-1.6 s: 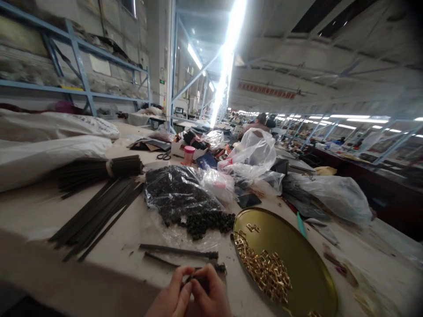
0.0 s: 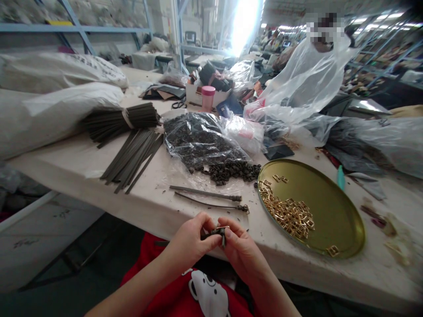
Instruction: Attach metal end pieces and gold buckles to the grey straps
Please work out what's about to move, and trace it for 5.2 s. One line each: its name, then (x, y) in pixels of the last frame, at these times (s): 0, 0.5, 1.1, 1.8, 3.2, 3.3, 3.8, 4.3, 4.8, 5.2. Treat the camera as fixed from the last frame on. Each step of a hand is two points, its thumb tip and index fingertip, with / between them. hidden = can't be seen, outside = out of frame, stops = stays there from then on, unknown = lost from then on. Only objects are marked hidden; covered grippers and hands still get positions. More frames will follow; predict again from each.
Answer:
grey strap with gold buckle: (213, 232) (212, 231) (220, 239) (220, 238) (216, 246) (215, 248) (219, 264) (224, 229) (208, 194) (211, 193)
left hand: (219, 236)/(213, 234) (221, 235)/(217, 234) (219, 242)/(226, 247) (219, 241)/(219, 251) (217, 247)/(224, 237) (216, 252)/(225, 238) (221, 269)/(223, 263) (222, 231)/(220, 233) (164, 161)/(164, 162) (148, 159)/(146, 162)
right hand: (226, 230)/(221, 220) (224, 226)/(224, 219) (229, 246)/(218, 231) (226, 240)/(220, 237) (220, 242)/(219, 245) (219, 243)/(219, 246) (224, 257)/(223, 262) (232, 227)/(226, 220) (232, 204)/(238, 190) (234, 202)/(240, 189)

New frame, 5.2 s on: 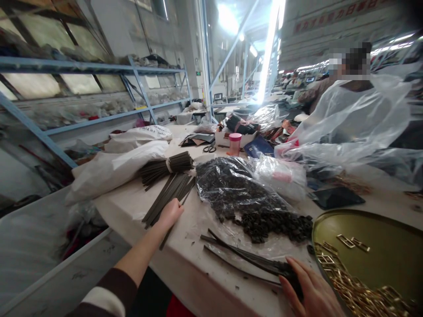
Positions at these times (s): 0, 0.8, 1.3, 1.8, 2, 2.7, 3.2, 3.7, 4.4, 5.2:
flat grey strap: (177, 214) outside outside outside (229, 278) outside outside outside outside outside
left hand: (183, 206)/(181, 208) outside outside outside unknown
right hand: (283, 280)/(288, 259) outside/(325, 316) (307, 316)/(283, 313) outside/(332, 303) outside/(323, 316) outside outside outside outside (299, 291)/(287, 280)

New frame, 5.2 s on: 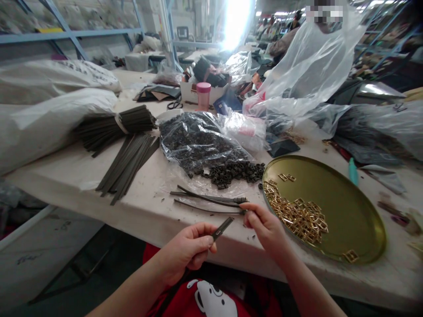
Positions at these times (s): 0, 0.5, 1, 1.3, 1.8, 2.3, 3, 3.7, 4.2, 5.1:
flat grey strap: (191, 263) (193, 250) (190, 271) (199, 268) (213, 254) (211, 239) (212, 244) (219, 224) (217, 235) (212, 258)
small dark loop piece: hidden hidden (248, 179) (252, 186) (246, 222) (238, 219) (230, 238) hidden hidden hidden
gold buckle: hidden hidden hidden hidden hidden hidden hidden hidden (285, 174) (235, 257)
left hand: (218, 239)/(219, 234) (215, 224)/(217, 217) (217, 240)/(220, 230) (220, 251)/(223, 240) (234, 238)/(228, 242) (222, 230)/(217, 238) (227, 244)/(223, 253) (231, 221)/(226, 232) unknown
right hand: (249, 212)/(242, 208) (247, 182)/(245, 183) (254, 185)/(248, 182) (259, 190)/(252, 188) (250, 224)/(246, 217) (244, 216)/(243, 217) (236, 237)/(237, 222) (274, 193)/(271, 186) (286, 176)/(284, 178) (244, 266)/(235, 267)

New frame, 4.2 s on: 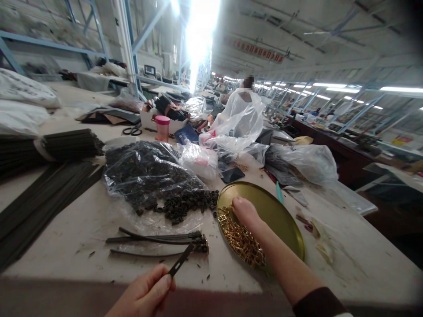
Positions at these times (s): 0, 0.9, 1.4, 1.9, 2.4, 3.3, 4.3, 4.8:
flat grey strap: (150, 305) outside outside (147, 314) (153, 296) outside outside outside
gold buckle: (233, 203) outside (172, 314) (173, 285) (188, 279) outside outside outside
right hand: (234, 205)/(233, 207) outside (177, 298)/(174, 310) (171, 294)/(178, 281) (188, 282)/(186, 258) (175, 308)/(175, 300) outside outside

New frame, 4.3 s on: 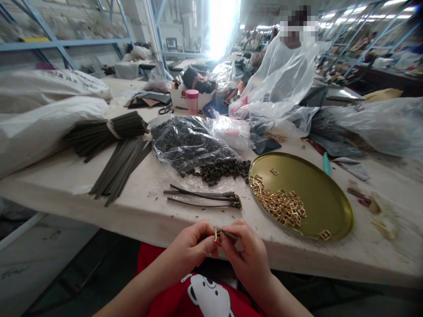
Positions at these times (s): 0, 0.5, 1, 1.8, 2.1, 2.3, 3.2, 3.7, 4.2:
flat grey strap: (207, 238) (211, 229) (210, 232) (210, 249) (212, 253) (214, 256) (214, 240) (211, 234) (212, 232)
gold buckle: (215, 235) (211, 232) (210, 233) (212, 239) (215, 240) (218, 246) (220, 240) (215, 228) (215, 228)
left hand: (222, 237)/(216, 247) (216, 231)/(208, 238) (215, 236)/(205, 237) (219, 244)/(211, 247) (220, 246)/(212, 251) (222, 249)/(216, 254) (219, 244)/(216, 252) (219, 237)/(215, 247) (220, 232)/(216, 248)
right hand: (224, 236)/(221, 235) (218, 233)/(213, 229) (226, 228)/(210, 228) (215, 254)/(215, 252) (218, 257)/(218, 258) (220, 257)/(221, 260) (226, 243)/(223, 239) (218, 228)/(223, 230) (223, 243)/(215, 234)

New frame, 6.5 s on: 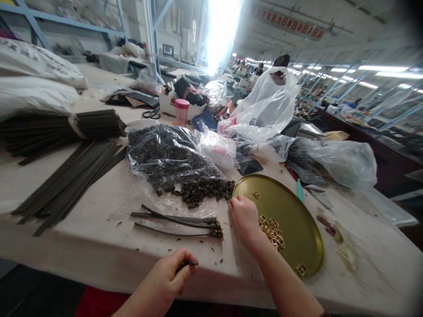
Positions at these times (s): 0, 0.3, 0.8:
flat grey strap: (184, 264) (183, 266) (180, 285)
left hand: (196, 266)/(193, 272) (192, 266)/(193, 271) (194, 287)/(192, 292)

